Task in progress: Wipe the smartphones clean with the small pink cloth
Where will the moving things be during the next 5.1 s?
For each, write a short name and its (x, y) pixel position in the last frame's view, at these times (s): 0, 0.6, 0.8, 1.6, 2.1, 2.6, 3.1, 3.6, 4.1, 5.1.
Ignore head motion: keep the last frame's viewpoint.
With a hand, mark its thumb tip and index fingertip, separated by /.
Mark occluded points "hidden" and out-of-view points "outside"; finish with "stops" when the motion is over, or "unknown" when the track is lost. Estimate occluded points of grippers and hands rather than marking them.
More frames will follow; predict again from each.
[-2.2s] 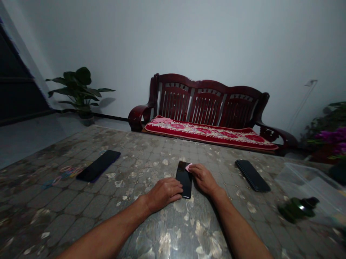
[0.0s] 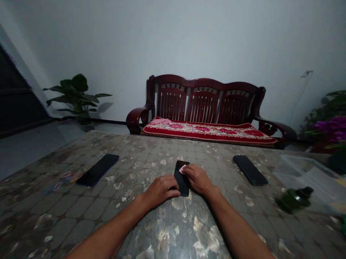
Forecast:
dark smartphone with blue back: (182, 178) (181, 179) (180, 180) (177, 172) (180, 176) (186, 182) (189, 182) stops
small pink cloth: (182, 170) (183, 172) (184, 173) (185, 169) (185, 170) (187, 165) (187, 165) (186, 165) (189, 165) (189, 168)
left hand: (179, 191)/(177, 192) (170, 172)/(186, 162) (172, 173)/(189, 170) (166, 177)/(169, 164) (180, 186)/(172, 175) (178, 202)/(183, 186) (181, 197)/(185, 192) stops
right hand: (186, 174)/(180, 173) (188, 176)/(182, 177) (189, 177)/(182, 178) (189, 173)/(184, 172) (189, 174)/(184, 173) (189, 170)/(184, 168) (190, 168)/(184, 167) (191, 170)/(184, 168) (193, 171)/(186, 168) (194, 172)/(190, 172)

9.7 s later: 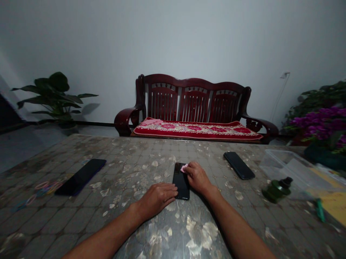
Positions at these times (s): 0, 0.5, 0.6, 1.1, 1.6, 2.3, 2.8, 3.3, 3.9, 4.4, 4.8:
right hand: (189, 172)/(182, 172) (188, 175)/(181, 175) (188, 173)/(182, 173) (188, 175)/(181, 175) (189, 175)/(182, 175) (187, 176)/(182, 176) (185, 174)/(179, 175) (185, 165)/(181, 165) (184, 169)/(178, 170) (186, 174)/(181, 176) (191, 173)/(184, 175)

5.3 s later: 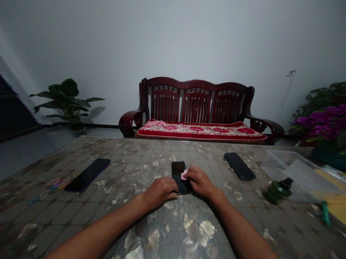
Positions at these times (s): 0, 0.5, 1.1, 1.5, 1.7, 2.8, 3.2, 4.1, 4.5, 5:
dark smartphone with blue back: (181, 178) (181, 180) (178, 172) (178, 175) (178, 183) stops
small pink cloth: (184, 176) (187, 173) (190, 168) (192, 168) (191, 168) (180, 170) (176, 168) (173, 172) (176, 168) (179, 168)
left hand: (177, 197)/(176, 194) (171, 185)/(186, 168) (170, 180)/(171, 167) (175, 186)/(169, 175) (178, 196)/(175, 180) (172, 204)/(178, 194) (173, 204)/(178, 195) (173, 205)/(178, 196) stops
right hand: (190, 178)/(183, 180) (190, 176)/(185, 178) (193, 171)/(188, 171) (195, 171)/(190, 170) (195, 171)/(189, 170) (183, 172)/(179, 172) (179, 170)/(176, 170) (176, 173)/(172, 175) (179, 171)/(175, 172) (182, 171)/(177, 172)

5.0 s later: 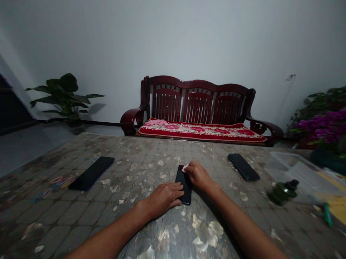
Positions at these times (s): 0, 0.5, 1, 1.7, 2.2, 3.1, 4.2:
dark smartphone with blue back: (184, 185) (184, 183) (183, 184) (185, 182) (184, 181) (181, 171) (181, 172)
small pink cloth: (184, 168) (187, 173) (184, 171) (189, 170) (192, 168) (183, 167) (187, 161)
left hand: (182, 205)/(185, 198) (181, 201)/(184, 197) (181, 200)/(184, 198) (183, 200)/(184, 191) (186, 197)/(184, 180) (172, 181)/(176, 173) (171, 181)/(177, 174)
right hand: (187, 171)/(183, 172) (189, 175)/(185, 176) (187, 174)/(183, 175) (191, 173)/(187, 174) (193, 170)/(190, 170) (185, 173)/(179, 169) (190, 166)/(184, 163)

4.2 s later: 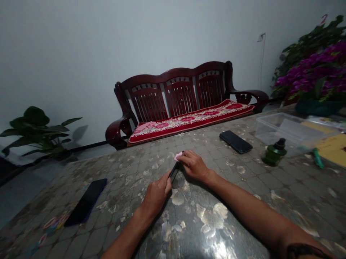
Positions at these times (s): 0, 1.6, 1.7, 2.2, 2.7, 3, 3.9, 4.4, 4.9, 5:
dark smartphone with blue back: (175, 168) (178, 172) (179, 173) (182, 174) stops
small pink cloth: (178, 156) (186, 155) (186, 155) (185, 155) (185, 156) (183, 157) (181, 162) (179, 159) (176, 160) (176, 161)
left hand: (167, 180)/(172, 172) (178, 189)/(176, 170) (178, 191)/(176, 171) (175, 192)/(178, 175) (176, 192)/(179, 179) (176, 192)/(180, 181) (181, 193)/(184, 186) stops
right hand: (182, 160)/(176, 159) (184, 153)/(184, 159) (184, 153)/(184, 158) (184, 154)/(183, 157) (184, 155)/(183, 157) (184, 158)/(183, 159) (184, 165)/(180, 166) (181, 159)/(179, 161) (180, 160)/(177, 162) (180, 162)/(176, 164)

